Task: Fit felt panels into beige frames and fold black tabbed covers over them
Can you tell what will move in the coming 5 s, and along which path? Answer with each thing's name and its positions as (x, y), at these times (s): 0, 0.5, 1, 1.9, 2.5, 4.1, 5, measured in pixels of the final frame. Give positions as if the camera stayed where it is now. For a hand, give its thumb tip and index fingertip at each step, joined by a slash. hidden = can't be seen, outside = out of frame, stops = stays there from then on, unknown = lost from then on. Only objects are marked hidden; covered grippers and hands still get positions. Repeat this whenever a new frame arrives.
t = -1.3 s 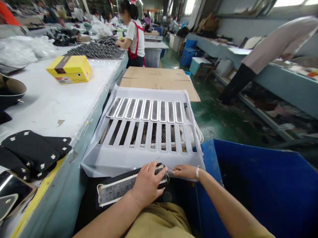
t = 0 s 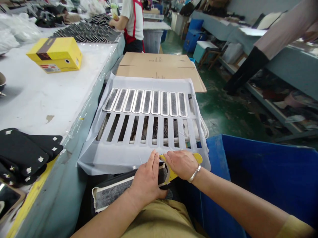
yellow forked plastic scraper: (179, 166) (178, 165) (179, 169) (180, 163) (181, 170) (177, 149) (181, 138)
left hand: (164, 189)/(159, 154) (164, 189)/(159, 160) (165, 189)/(160, 158) (164, 189)/(159, 163) (165, 187)/(162, 164) (164, 192)/(164, 166) (165, 191)/(163, 168)
right hand: (165, 155)/(170, 160) (163, 158)/(170, 161) (166, 158)/(171, 164) (163, 160)/(169, 161) (167, 162)/(173, 165) (175, 144)/(169, 140) (184, 128)/(171, 127)

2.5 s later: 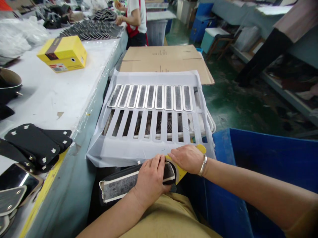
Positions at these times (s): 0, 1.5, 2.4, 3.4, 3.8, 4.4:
black bag with beige-edged gray base panel: (135, 183) (131, 182) (133, 179) (134, 176) (133, 177) (131, 180)
yellow forked plastic scraper: (184, 163) (179, 141) (184, 130) (162, 127) (171, 134) (176, 154)
right hand: (169, 154)/(175, 158) (176, 136)/(171, 132) (187, 119)/(174, 119) (164, 117)/(151, 125) (172, 129)/(159, 131) (168, 146)/(163, 145)

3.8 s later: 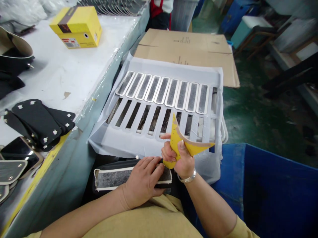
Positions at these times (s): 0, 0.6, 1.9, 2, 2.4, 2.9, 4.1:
black bag with beige-edged gray base panel: (128, 178) (125, 180) (123, 183) (123, 182) (124, 181) (127, 178) (129, 180)
yellow forked plastic scraper: (180, 144) (180, 170) (211, 191) (197, 175) (178, 156) (180, 140) (198, 148)
left hand: (162, 185)/(164, 166) (163, 191)/(166, 166) (159, 198)/(159, 168) (159, 198)/(159, 168) (159, 197)/(160, 166) (162, 195)/(164, 163) (166, 197)/(168, 163)
right hand: (182, 139)/(166, 137) (172, 158)/(167, 154) (197, 172)/(186, 167) (186, 165)/(179, 162) (177, 147)/(171, 147) (181, 129)/(170, 134) (202, 142)/(183, 144)

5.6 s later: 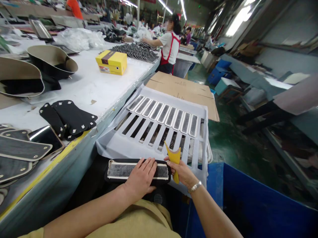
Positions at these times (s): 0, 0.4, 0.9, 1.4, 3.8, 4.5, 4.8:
black bag with beige-edged gray base panel: (136, 171) (137, 173) (130, 179) (125, 190) (121, 174) (119, 174) (117, 174)
yellow forked plastic scraper: (174, 161) (169, 158) (165, 175) (162, 177) hidden (119, 152) (117, 151)
left hand: (157, 186)/(158, 163) (114, 182)/(104, 158) (91, 156)/(110, 152) (94, 152)/(114, 156) (93, 147)/(112, 152) (95, 145)/(111, 144) (97, 143)/(114, 146)
right hand: (167, 162)/(165, 160) (161, 161)/(162, 158) (156, 172)/(153, 170) (153, 181)/(154, 176) (108, 152)/(112, 154) (114, 146)/(123, 150) (113, 144)/(120, 148)

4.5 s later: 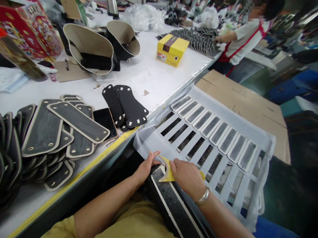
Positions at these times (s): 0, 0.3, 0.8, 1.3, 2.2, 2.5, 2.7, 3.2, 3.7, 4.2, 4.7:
black bag with beige-edged gray base panel: (174, 204) (172, 203) (175, 202) (173, 198) (178, 202) (175, 197) (174, 198) (173, 201) (171, 205) (171, 202) (169, 202)
yellow forked plastic scraper: (173, 171) (172, 170) (169, 167) (171, 165) (175, 181) (186, 164) (193, 144) (156, 167) (178, 145) (181, 141) (168, 158)
left hand: (150, 152)/(160, 153) (151, 149)/(165, 157) (154, 150)/(163, 160) (155, 155)/(161, 161) (161, 167)/(164, 161) (150, 154)/(163, 160) (151, 157)/(161, 160) unknown
right hand: (171, 163)/(175, 169) (169, 160)/(173, 165) (165, 157)/(170, 161) (164, 156)/(168, 158) (169, 169)/(172, 171) (184, 156)/(180, 162) (189, 148)/(179, 138) (142, 178)/(141, 168) (170, 141)/(167, 145) (171, 139)/(168, 142) (160, 152)/(157, 153)

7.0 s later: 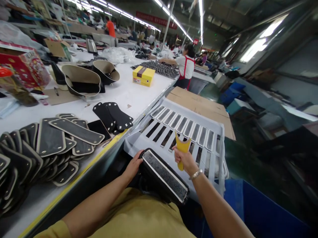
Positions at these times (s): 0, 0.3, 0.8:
yellow forked plastic scraper: (182, 149) (177, 167) (176, 191)
left hand: (142, 159)/(144, 150) (143, 159)/(144, 150) (153, 186)/(163, 163)
right hand: (175, 148)/(174, 149) (172, 172)/(174, 170) (175, 207)/(179, 181)

